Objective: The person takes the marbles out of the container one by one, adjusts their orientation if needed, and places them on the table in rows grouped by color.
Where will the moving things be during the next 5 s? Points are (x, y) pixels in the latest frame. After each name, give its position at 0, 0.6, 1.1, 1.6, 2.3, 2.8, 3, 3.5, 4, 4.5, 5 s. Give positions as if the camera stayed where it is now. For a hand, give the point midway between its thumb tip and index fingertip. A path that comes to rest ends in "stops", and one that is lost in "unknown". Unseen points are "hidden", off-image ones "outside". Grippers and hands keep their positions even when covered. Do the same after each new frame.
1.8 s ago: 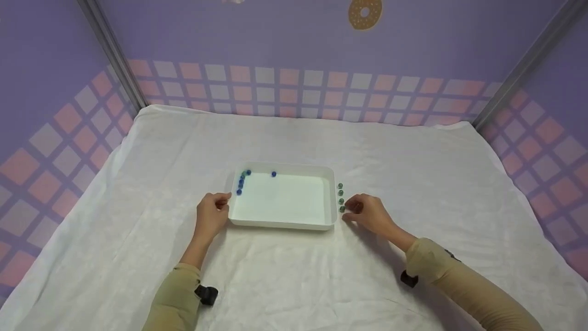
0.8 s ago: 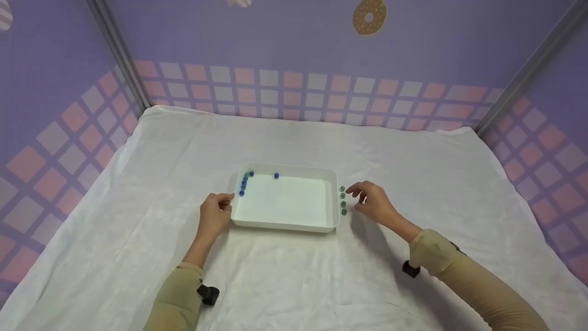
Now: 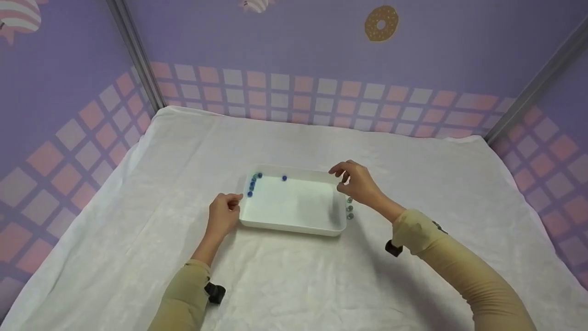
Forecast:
right hand: (332, 175) (324, 172) (314, 170) (305, 166) (297, 163) (283, 161) (277, 163) (264, 167) (260, 172) stops

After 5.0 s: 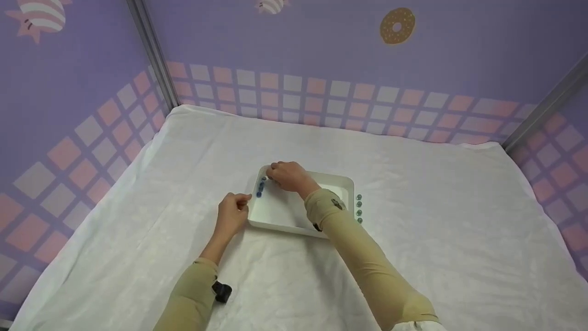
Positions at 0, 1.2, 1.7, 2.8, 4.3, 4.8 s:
green glass marble: (266, 177) (289, 170) (314, 174) (343, 185) (367, 216) (364, 223)
right hand: (271, 175) (286, 168) (311, 172) (339, 183) (362, 213) (360, 220)

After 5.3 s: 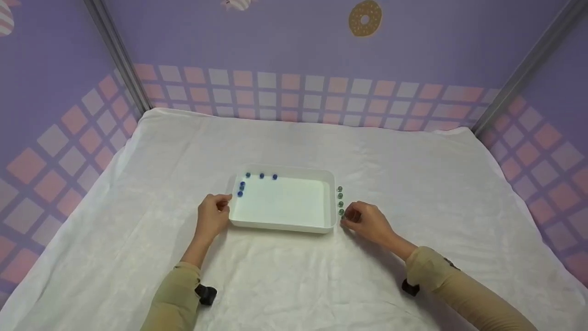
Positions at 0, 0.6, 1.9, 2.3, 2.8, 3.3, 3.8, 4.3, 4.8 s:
right hand: (340, 216) (339, 217) (339, 218) (339, 218) (338, 219) (338, 220) (338, 220) (339, 216) (342, 195)

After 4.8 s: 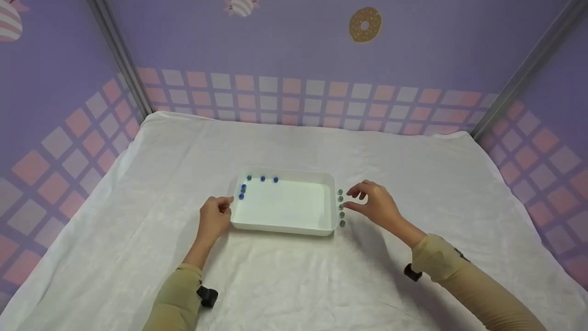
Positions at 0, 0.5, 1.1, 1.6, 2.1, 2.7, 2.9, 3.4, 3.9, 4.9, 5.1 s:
right hand: (343, 197) (342, 189) (331, 179) (315, 168) (307, 158) (296, 155) (294, 156) (289, 165) (283, 164) (275, 164) (274, 165)

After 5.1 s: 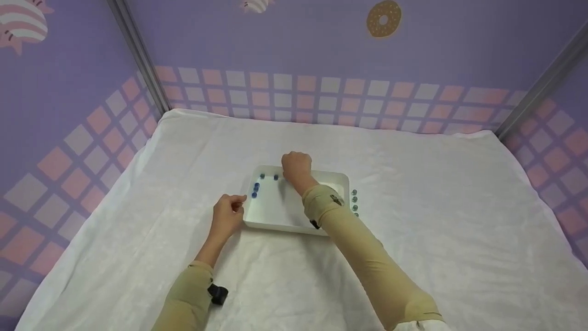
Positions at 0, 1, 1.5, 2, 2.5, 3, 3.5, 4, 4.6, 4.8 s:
blue glass marble: hidden hidden hidden hidden hidden hidden hidden (346, 154) (359, 168) (360, 171)
right hand: (287, 164) (288, 166) (288, 168) (287, 165) (291, 155) (306, 148) (327, 146) (342, 151) (355, 164) (357, 166)

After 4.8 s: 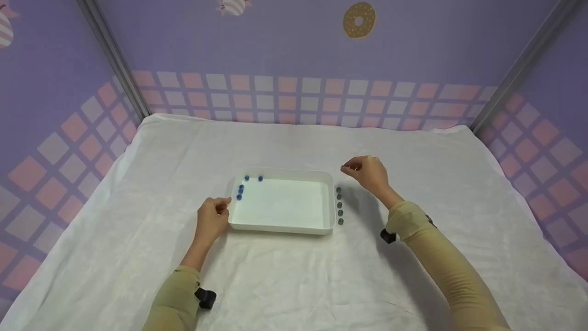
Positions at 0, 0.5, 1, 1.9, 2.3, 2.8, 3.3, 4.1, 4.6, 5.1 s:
blue glass marble: (343, 168) (345, 178) (347, 187) stops
right hand: (340, 164) (342, 174) (344, 183) (344, 186) (344, 186) (345, 186) (345, 188) (346, 187) (345, 186) (347, 180)

